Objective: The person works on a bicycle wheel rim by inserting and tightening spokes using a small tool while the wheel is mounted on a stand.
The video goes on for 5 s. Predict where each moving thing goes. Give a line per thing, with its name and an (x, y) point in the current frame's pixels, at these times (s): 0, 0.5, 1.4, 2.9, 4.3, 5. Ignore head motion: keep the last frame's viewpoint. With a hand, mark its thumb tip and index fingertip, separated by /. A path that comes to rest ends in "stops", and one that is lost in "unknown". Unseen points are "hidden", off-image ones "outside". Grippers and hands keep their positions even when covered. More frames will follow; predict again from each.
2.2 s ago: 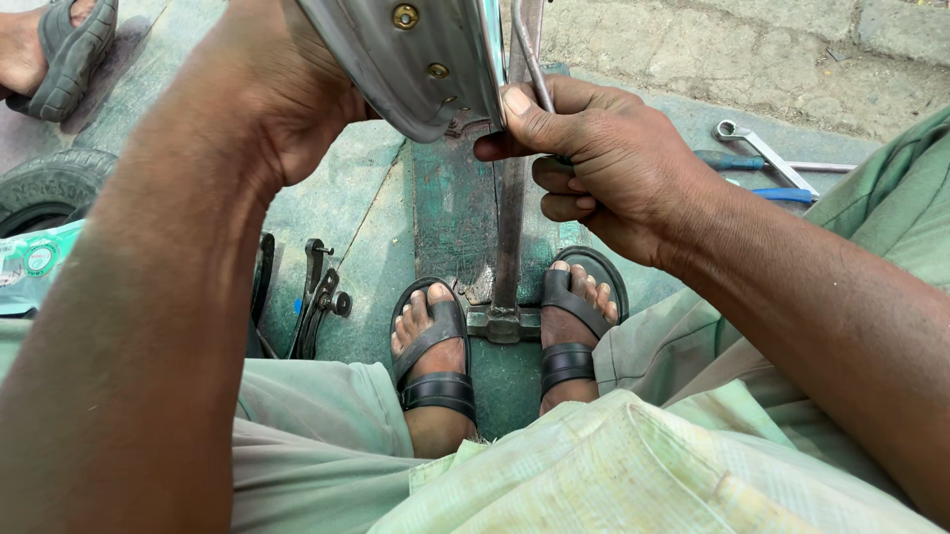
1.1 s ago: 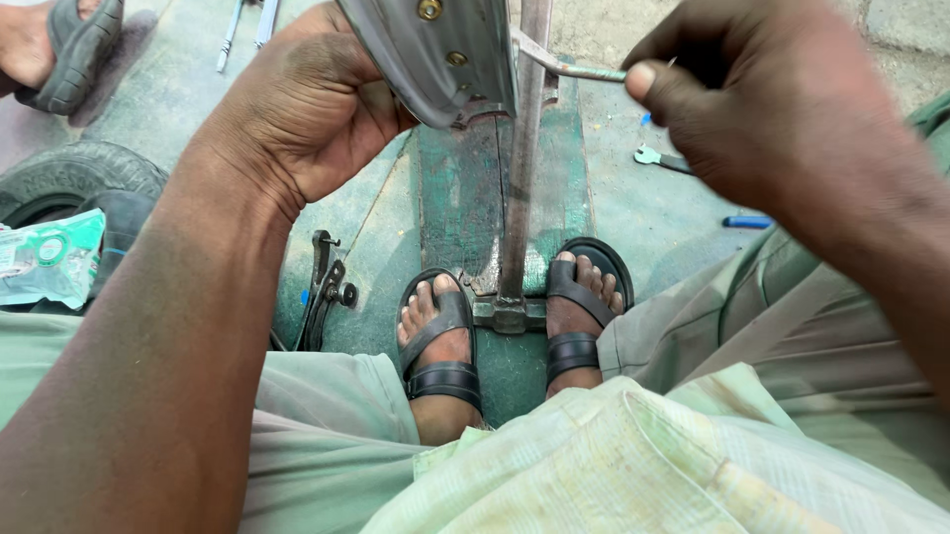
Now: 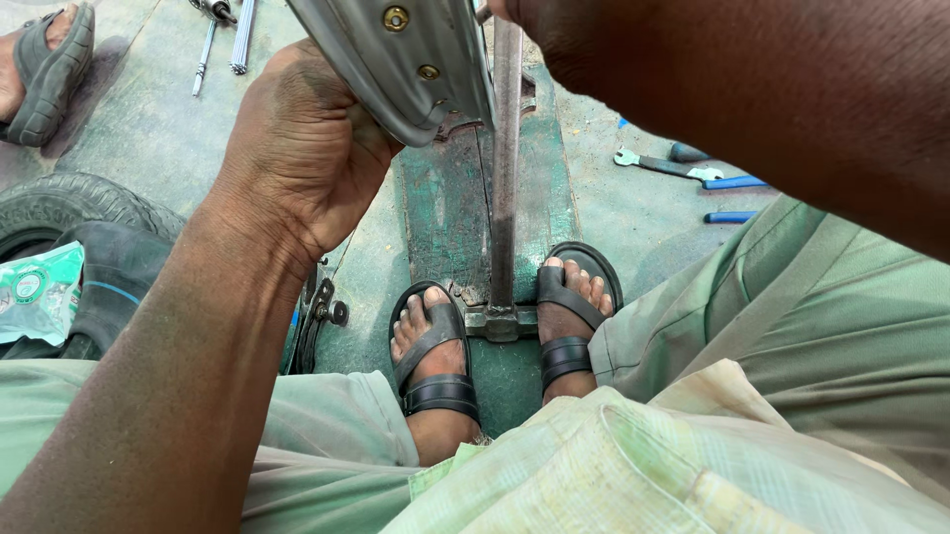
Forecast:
silver wheel rim: (404, 62) (392, 61) (398, 69) (412, 65) (389, 81) (424, 76)
bent metal wrench: (484, 15) (498, 50) (523, 30) outside (493, 11) (518, 74)
left hand: (390, 55)/(403, 53) (329, 13)/(363, 22) outside/(387, 4) outside/(387, 7) outside/(366, 23) (401, 10)/(432, 29)
right hand: (542, 30)/(580, 31) (492, 44)/(523, 79) (582, 44)/(614, 58) (586, 9)/(596, 36) (509, 19)/(540, 42) (541, 77)/(561, 94)

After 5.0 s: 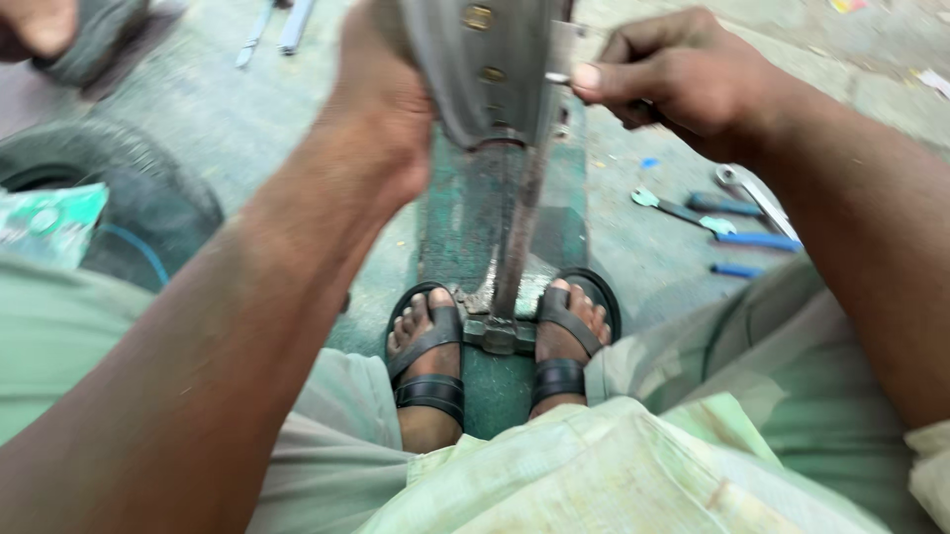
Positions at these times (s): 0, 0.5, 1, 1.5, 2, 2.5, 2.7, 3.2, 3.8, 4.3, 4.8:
silver wheel rim: (478, 67) (460, 52) (450, 58) (439, 60) (433, 59) (433, 50) (443, 47) (459, 52) (481, 58) (449, 53) (475, 61)
bent metal wrench: (561, 79) (614, 47) (547, 67) (536, 76) (533, 73) (537, 55) (587, 89) (547, 95) (568, 80) (538, 62) (629, 31)
left hand: (468, 2)/(491, 24) (449, 13)/(466, 18) (469, 32)/(474, 25) (454, 59)/(456, 44) (433, 41)/(449, 44) (457, 51)/(466, 46) (443, 60)/(461, 68) (462, 46)/(472, 70) (463, 53)/(476, 58) (423, 8)/(441, 16) (447, 26)/(471, 39)
right hand: (584, 84)/(599, 104) (629, 81)/(629, 110) (559, 104)/(548, 114) (528, 109)/(529, 120) (527, 105)/(524, 126) (560, 93)/(543, 128) (619, 109)/(609, 150) (580, 105)/(592, 86) (547, 93)/(570, 72) (558, 63)/(568, 75) (665, 35)/(683, 63)

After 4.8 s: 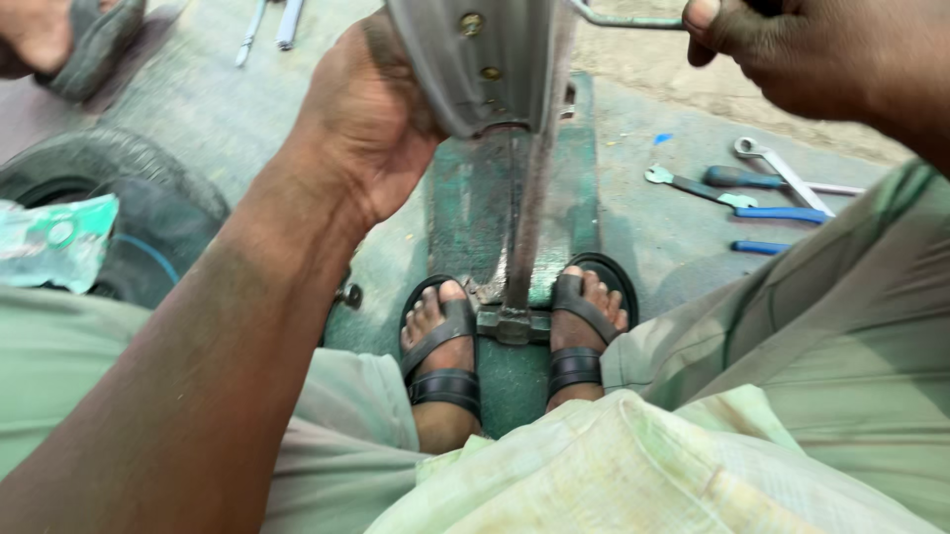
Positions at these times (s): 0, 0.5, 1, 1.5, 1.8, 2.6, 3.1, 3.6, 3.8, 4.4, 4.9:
silver wheel rim: (478, 62) (462, 51) (473, 60) (469, 60) (470, 58) (438, 63) (448, 64) (440, 62) (451, 49) (454, 51) (460, 60)
bent metal wrench: (638, 22) (620, 91) (591, 45) (574, 68) (631, 108) (566, 104) (551, 74) (544, 59) (547, 66) (557, 86) (560, 64)
left hand: (447, 28)/(472, 39) (455, 33)/(465, 30) (499, 46)/(498, 44) (474, 58)/(461, 72) (474, 38)/(459, 58) (454, 56)/(466, 47) (435, 48)/(450, 48) (431, 28)/(449, 34) (472, 37)/(485, 26) (455, 87)/(473, 55) (444, 77)/(474, 77)
right hand: (676, 26)/(696, 54) (690, 71)/(699, 118) (606, 94)/(656, 171) (576, 82)/(529, 186) (634, 152)/(667, 203) (616, 109)/(629, 143) (581, 74)/(590, 72) (563, 61)/(561, 63) (554, 100)/(537, 92) (595, 86)/(613, 110) (594, 58)/(609, 84)

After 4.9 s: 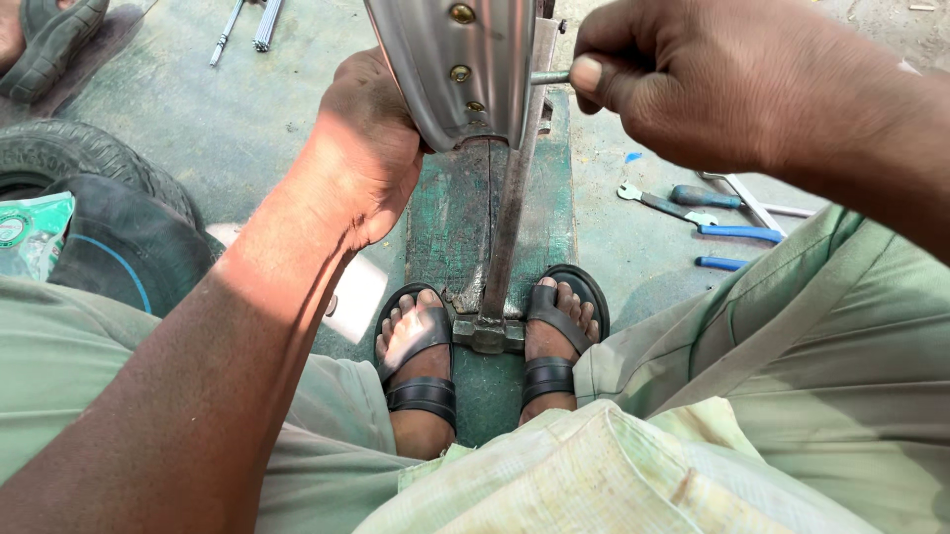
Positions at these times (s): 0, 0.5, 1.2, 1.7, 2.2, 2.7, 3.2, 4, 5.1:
silver wheel rim: (456, 68) (446, 69) (472, 61) (474, 62) (485, 77) (527, 47) (533, 48) (536, 56) (552, 58)
bent metal wrench: (552, 77) (519, 86) (517, 105) (516, 117) (534, 90) (564, 90) (546, 96) hidden hidden
left hand: (440, 84)/(468, 85) (442, 94)/(452, 76) (433, 86)/(449, 73) (454, 102)/(462, 74) (438, 65)/(470, 71) (422, 41)/(460, 69) (458, 62)/(488, 64) (481, 57)/(500, 74) (495, 33)/(526, 62)
right hand: (584, 73)/(596, 98) (553, 87)/(567, 101) (524, 107)/(529, 120) (536, 126)/(546, 138) (532, 94)/(542, 112) (576, 96)/(599, 126) (557, 101)/(559, 113) (517, 98)/(555, 123) (553, 14)/(567, 50)

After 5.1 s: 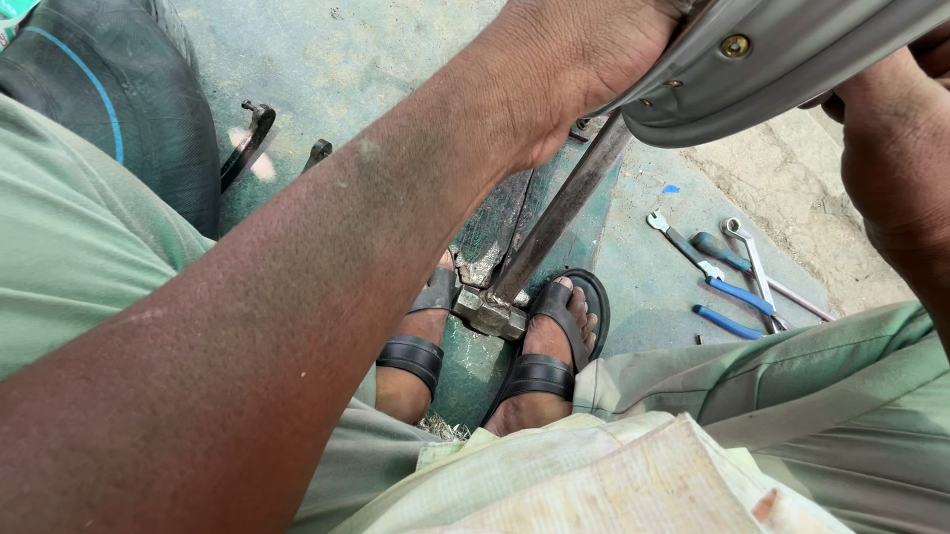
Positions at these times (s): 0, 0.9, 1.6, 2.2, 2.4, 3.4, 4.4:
silver wheel rim: (757, 62) (678, 56) (700, 25) (652, 25) (663, 31) (661, 41) (670, 55)
bent metal wrench: hidden (773, 41) (769, 42) (764, 43) (762, 44) (784, 49) (786, 62)
left hand: (725, 8)/(709, 55) outside/(679, 25) outside outside outside (680, 13)/(672, 44) (672, 7)/(656, 40)
right hand: (807, 14)/(773, 61) (793, 19)/(765, 90) (740, 40)/(758, 58) outside/(801, 37) (756, 56)/(785, 68) (696, 92)/(711, 82) (715, 96)/(708, 78)

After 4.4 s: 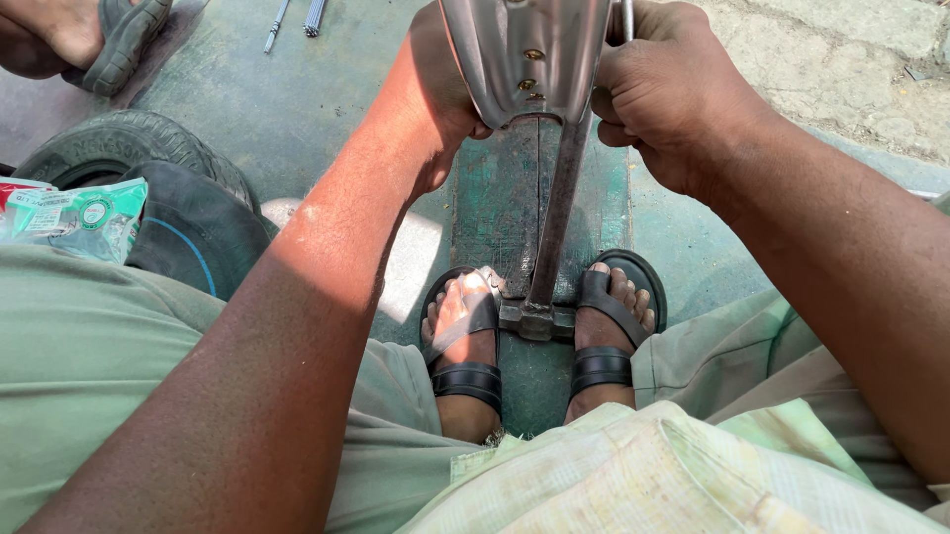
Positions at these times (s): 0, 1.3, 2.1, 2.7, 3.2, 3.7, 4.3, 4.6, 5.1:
silver wheel rim: (527, 59) (505, 51) (539, 50) (514, 48) (511, 47) (513, 49) (526, 40) (491, 54) (499, 64)
bent metal wrench: (626, 21) (632, 96) (624, 80) (620, 23) (614, 54) (611, 57) (609, 59) (675, 24) (813, 32)
left hand: (505, 23)/(509, 53) (493, 29)/(519, 42) (504, 29)/(535, 51) (518, 34)/(534, 46) (508, 59)/(510, 64) (483, 42)/(492, 53) (513, 20)/(531, 33) (478, 54)/(489, 42) (473, 4)/outside
right hand: (583, 74)/(564, 65) (657, 113)/(653, 90) (633, 35)/(646, 97) (653, 36)/(669, 80) (666, 57)/(686, 99) (627, 55)/(677, 72) outside/(634, 44) outside/(750, 57) outside/(802, 47)

